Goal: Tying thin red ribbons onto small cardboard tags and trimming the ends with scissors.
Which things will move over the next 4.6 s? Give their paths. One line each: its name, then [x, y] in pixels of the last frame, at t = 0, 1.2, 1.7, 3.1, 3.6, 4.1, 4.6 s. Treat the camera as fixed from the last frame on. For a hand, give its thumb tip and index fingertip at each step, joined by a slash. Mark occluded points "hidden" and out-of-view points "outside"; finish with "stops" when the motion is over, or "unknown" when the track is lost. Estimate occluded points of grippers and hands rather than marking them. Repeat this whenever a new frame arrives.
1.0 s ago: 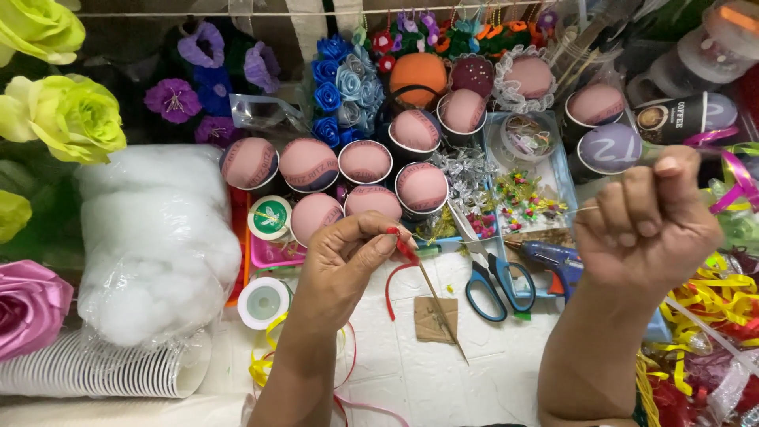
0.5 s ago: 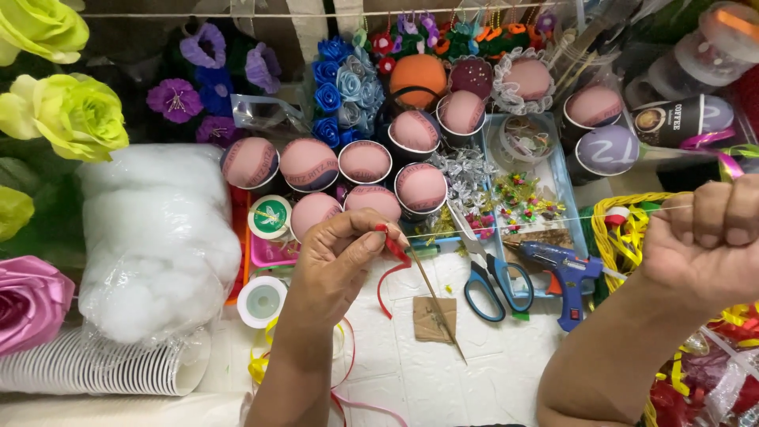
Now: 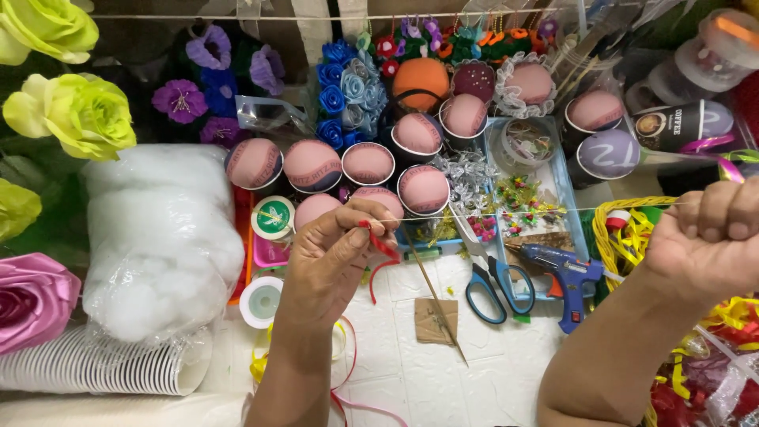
short red ribbon: [382, 246] [431, 253] [435, 257] [436, 249] [431, 251] stops
thin white thread with needle: [534, 212] hidden [451, 209] [445, 216] [445, 215] [445, 213] [447, 209]
left hand: [364, 233]/[380, 230] [429, 246]/[435, 249] [433, 244]/[443, 254] [438, 248]/[442, 248] [435, 244]/[440, 249] [427, 241]/[434, 246] [425, 241]/[433, 246]
right hand: outside/[745, 232] [438, 242]/[431, 242] [441, 238]/[434, 243] [445, 231]/[436, 234] [441, 230]/[435, 233] [439, 228]/[430, 236] [441, 230]/[431, 241]

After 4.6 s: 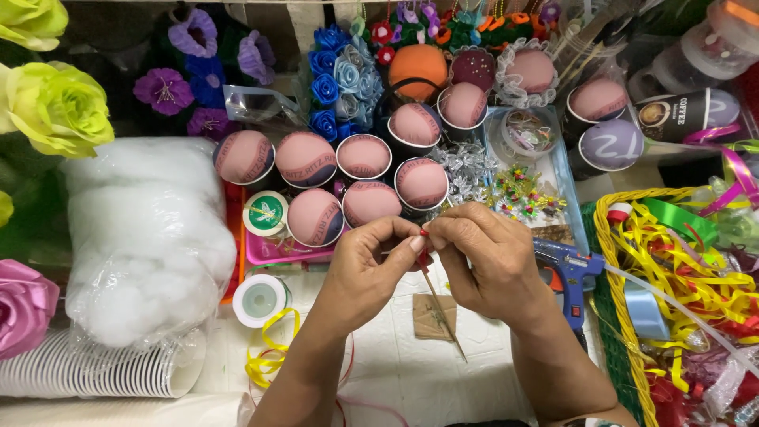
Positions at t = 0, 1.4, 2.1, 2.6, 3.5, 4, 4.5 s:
short red ribbon: [423, 248] [422, 275] [422, 270] [421, 267] [424, 248] [423, 235] [420, 230]
thin white thread with needle: [446, 205] hidden [443, 202] [441, 204] [438, 230] hidden hidden
left hand: [423, 238]/[431, 243] [432, 257]/[436, 262] [432, 251]/[436, 258] [431, 248]/[433, 254] [427, 241]/[434, 243] [422, 232]/[427, 232] [418, 232]/[424, 228]
right hand: [439, 227]/[429, 239] [430, 257]/[421, 248] [429, 250]/[424, 244] [428, 247]/[423, 241] [433, 239]/[429, 231] [433, 224]/[427, 226] [429, 223]/[424, 223]

